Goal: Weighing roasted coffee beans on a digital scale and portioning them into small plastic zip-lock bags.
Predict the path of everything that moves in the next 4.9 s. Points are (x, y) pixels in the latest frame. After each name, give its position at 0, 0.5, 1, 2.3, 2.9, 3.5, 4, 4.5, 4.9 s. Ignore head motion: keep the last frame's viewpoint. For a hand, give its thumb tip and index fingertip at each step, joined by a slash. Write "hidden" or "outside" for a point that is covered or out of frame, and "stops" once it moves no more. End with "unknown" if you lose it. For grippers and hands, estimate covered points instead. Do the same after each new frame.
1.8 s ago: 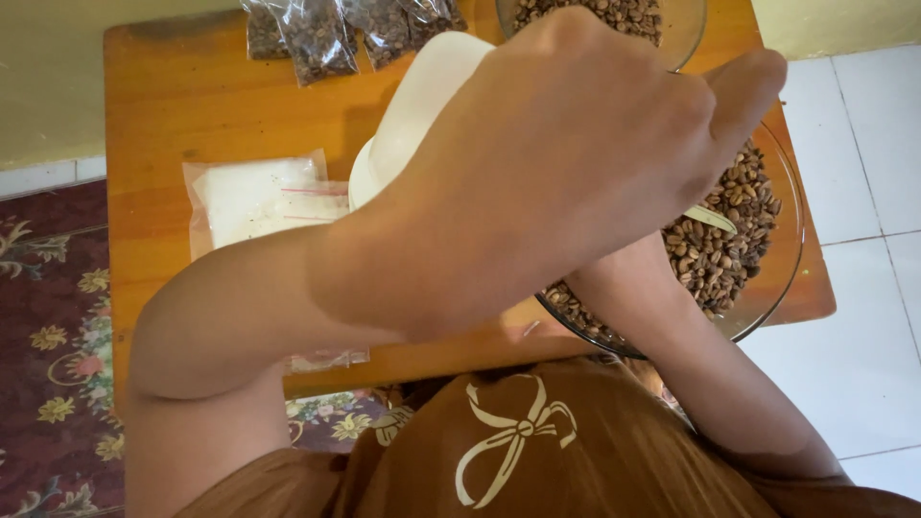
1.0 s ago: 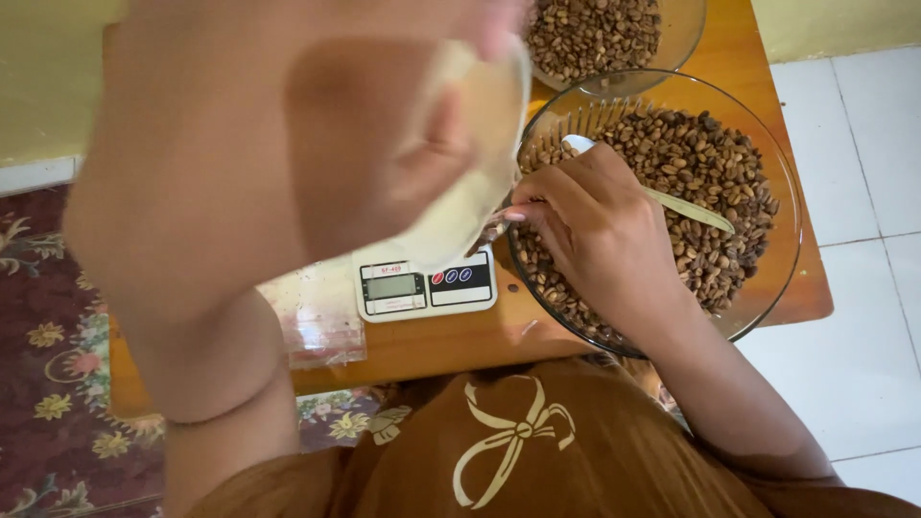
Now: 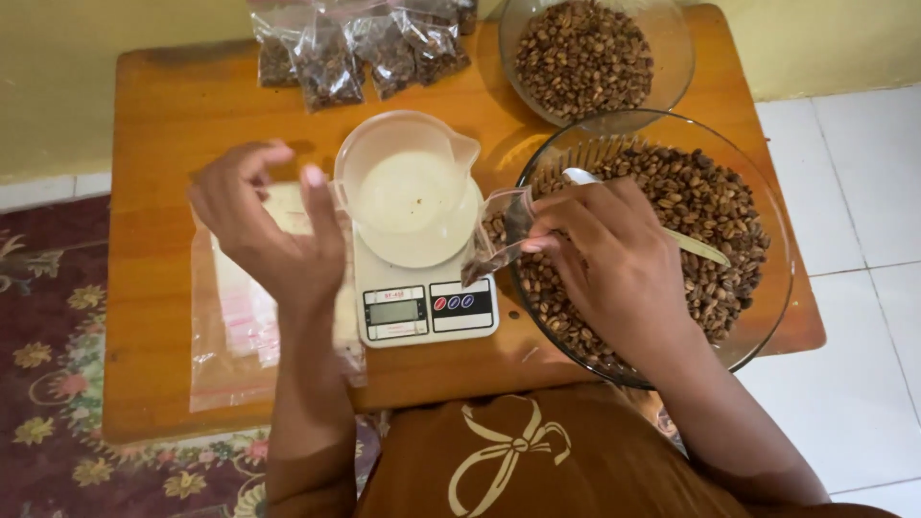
small zip-lock bag of coffee beans: (499, 235) (505, 242) (485, 276) (480, 271) (489, 276) (494, 273) (496, 272) (493, 275) (498, 269)
left hand: (317, 175)/(297, 163) (493, 257)/(479, 244) (463, 260)/(466, 248) (472, 267)/(466, 253) (490, 265)/(483, 266) (468, 258)/(467, 262) (479, 261)/(472, 269) (485, 258)/(488, 264) (482, 263)/(480, 264)
right hand: (537, 228)/(543, 228) (522, 246)/(533, 243) (512, 278)/(516, 223) (522, 256)/(517, 261) (523, 251)/(513, 262) (530, 245)/(528, 254) (547, 244)/(537, 257) (523, 248)/(519, 255) (536, 243)/(532, 257)

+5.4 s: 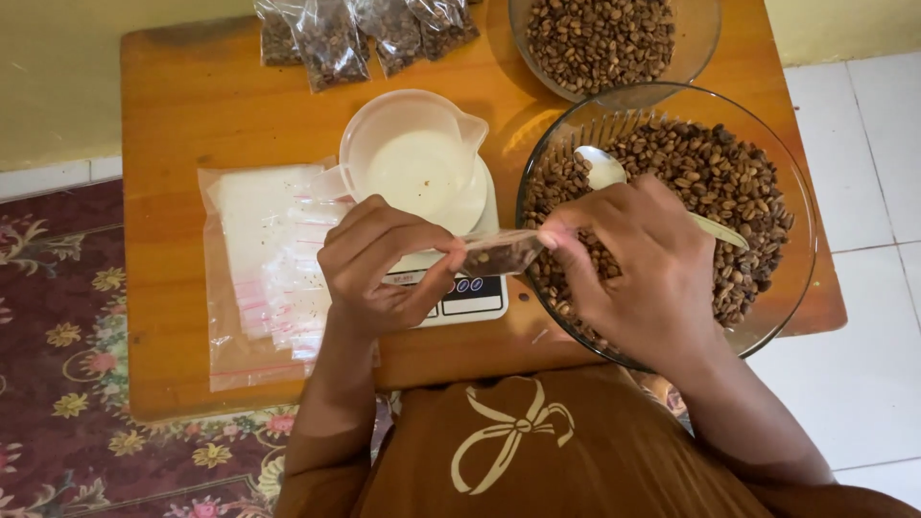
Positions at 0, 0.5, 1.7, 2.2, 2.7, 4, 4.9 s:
small zip-lock bag of coffee beans: (498, 253) (499, 255) (500, 260) (490, 265) (500, 263) (278, 33) (357, 42)
left hand: (459, 241)/(452, 242) (450, 236)/(446, 241) (476, 238)/(483, 242) (471, 241)/(479, 247) (507, 250)/(494, 250) outside (382, 92)/(347, 24)
right hand: (553, 222)/(557, 230) (556, 222)/(553, 236) (519, 251)/(533, 251) (518, 254)/(530, 250) (525, 245)/(536, 243) (553, 222)/(554, 218) (549, 218)/(568, 220)

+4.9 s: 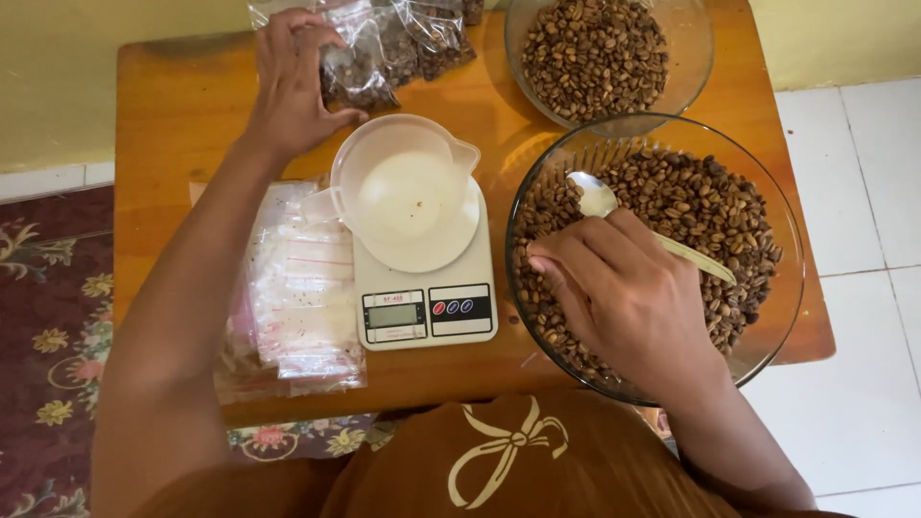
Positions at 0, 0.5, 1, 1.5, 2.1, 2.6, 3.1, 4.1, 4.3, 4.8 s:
translucent plastic measuring cup: (401, 178) (401, 178) (401, 178) (421, 189) (434, 201) (439, 201) (443, 201) (435, 204) stops
small zip-lock bag of coffee beans: (350, 65) (355, 99) stops
metal spoon: (652, 236) (652, 236) (642, 226) (654, 228) (636, 247) (642, 242) (651, 251) (606, 197) (653, 207) (644, 216)
left hand: (375, 112)/(341, 45) (319, 96)/(301, 66) (320, 185)/(329, 214) (350, 174)/(335, 214) (371, 204)/(357, 245) (371, 187)/(350, 238) (376, 190)/(353, 239) (362, 193)/(339, 243) (359, 191)/(334, 241) (355, 190)/(337, 241)
right hand: (533, 253)/(552, 256) (659, 246)/(706, 221) (694, 251)/(681, 228) (696, 224)/(713, 244) (674, 233)/(695, 286) (716, 240)/(738, 299) (734, 242)/(750, 307) (689, 195)/(702, 233) (726, 195)/(740, 244) (684, 194)/(704, 222)

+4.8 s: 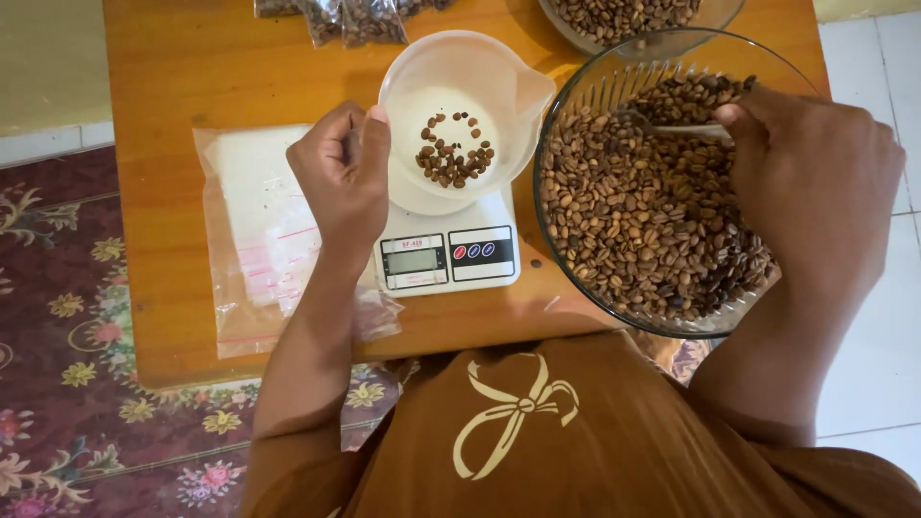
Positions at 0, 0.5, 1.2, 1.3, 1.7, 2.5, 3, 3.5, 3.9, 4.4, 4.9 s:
metal spoon: (691, 129) (684, 148) (670, 138) (638, 127) (593, 67) (693, 125) (693, 140) (685, 112) (552, 94) (726, 89) (704, 92)
right hand: (731, 109)/(751, 140) (764, 118)/(796, 194) (786, 95)/(826, 191) (730, 92)/(741, 149) (705, 100)/(691, 111) (768, 141)/(762, 162) (781, 143)/(781, 180) (798, 104)/(806, 185) (626, 109)/(648, 128) (821, 80)/(820, 125) (783, 85)/(786, 109)

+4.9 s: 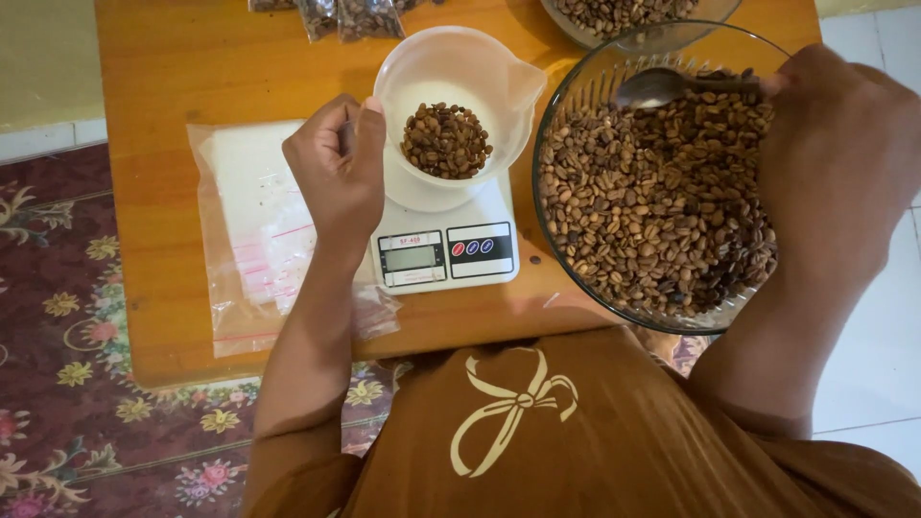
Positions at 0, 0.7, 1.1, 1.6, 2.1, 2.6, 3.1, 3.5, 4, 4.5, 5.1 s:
translucent plastic measuring cup: (453, 105) (451, 106) (452, 106) (460, 112) (441, 103) (432, 106) (440, 115) stops
metal spoon: (705, 85) (686, 128) (695, 139) (595, 100) (719, 74) (690, 117) (694, 106) (687, 118) (686, 117) (687, 113) (694, 109)
left hand: (372, 98)/(355, 160) (372, 98)/(356, 159) (373, 99)/(356, 162) (378, 102)/(359, 162) (356, 94)/(342, 155) (358, 92)/(336, 147) (270, 105)/(271, 117) (322, 159)/(287, 146) (316, 167)/(298, 140) (304, 164)/(291, 172) (260, 169)/(294, 180)
right hand: (785, 78)/(788, 102) (776, 111)/(790, 176) (800, 115)/(804, 187) (690, 87)/(710, 133) (832, 73)/(822, 115) (753, 103)/(766, 119) (739, 114)/(795, 78) (738, 106)/(791, 75) (729, 110)/(774, 85) (726, 111)/(766, 86) (727, 115)/(763, 90)

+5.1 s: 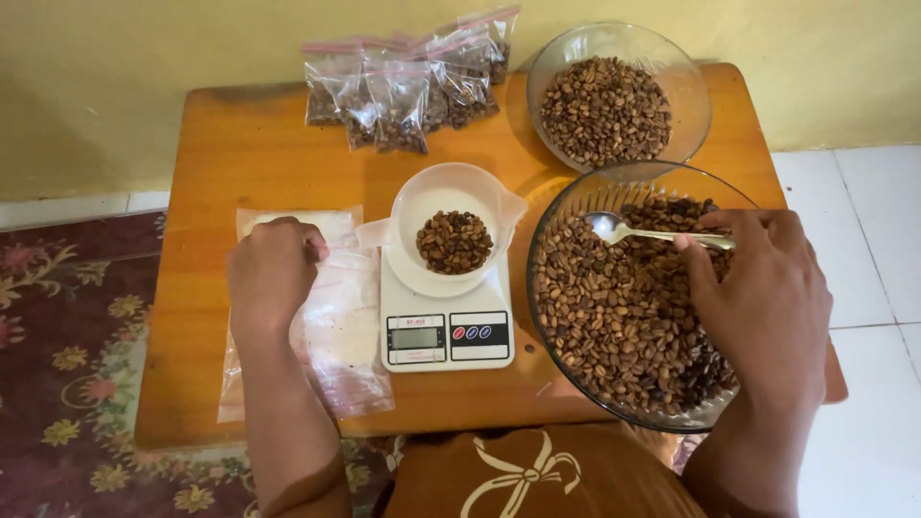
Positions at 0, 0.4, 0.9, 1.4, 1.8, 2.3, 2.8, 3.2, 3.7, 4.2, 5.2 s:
small empty zip-lock bag: (331, 233) (333, 225) (322, 205) (333, 202) (334, 202) (331, 191) (425, 153) (565, 283) (564, 304) (581, 269) (581, 243)
left hand: (296, 252)/(323, 263) (286, 243)/(306, 233) (275, 226)/(279, 221) (281, 223)/(284, 218) (284, 227)/(282, 217) (291, 208)/(286, 204) (412, 214)/(404, 201) (558, 343)/(549, 312) (541, 324)/(530, 307) (472, 279)/(463, 229) (381, 166)/(365, 204)
right hand: (685, 241)/(713, 224) (686, 244)/(710, 223) (686, 243)/(713, 224) (682, 243)/(708, 222) (681, 246)/(703, 223) (669, 244)/(684, 219) (605, 300)/(606, 235) (602, 309)/(583, 308) (572, 345)/(602, 313) (621, 275)/(636, 267) (578, 263)/(613, 250)

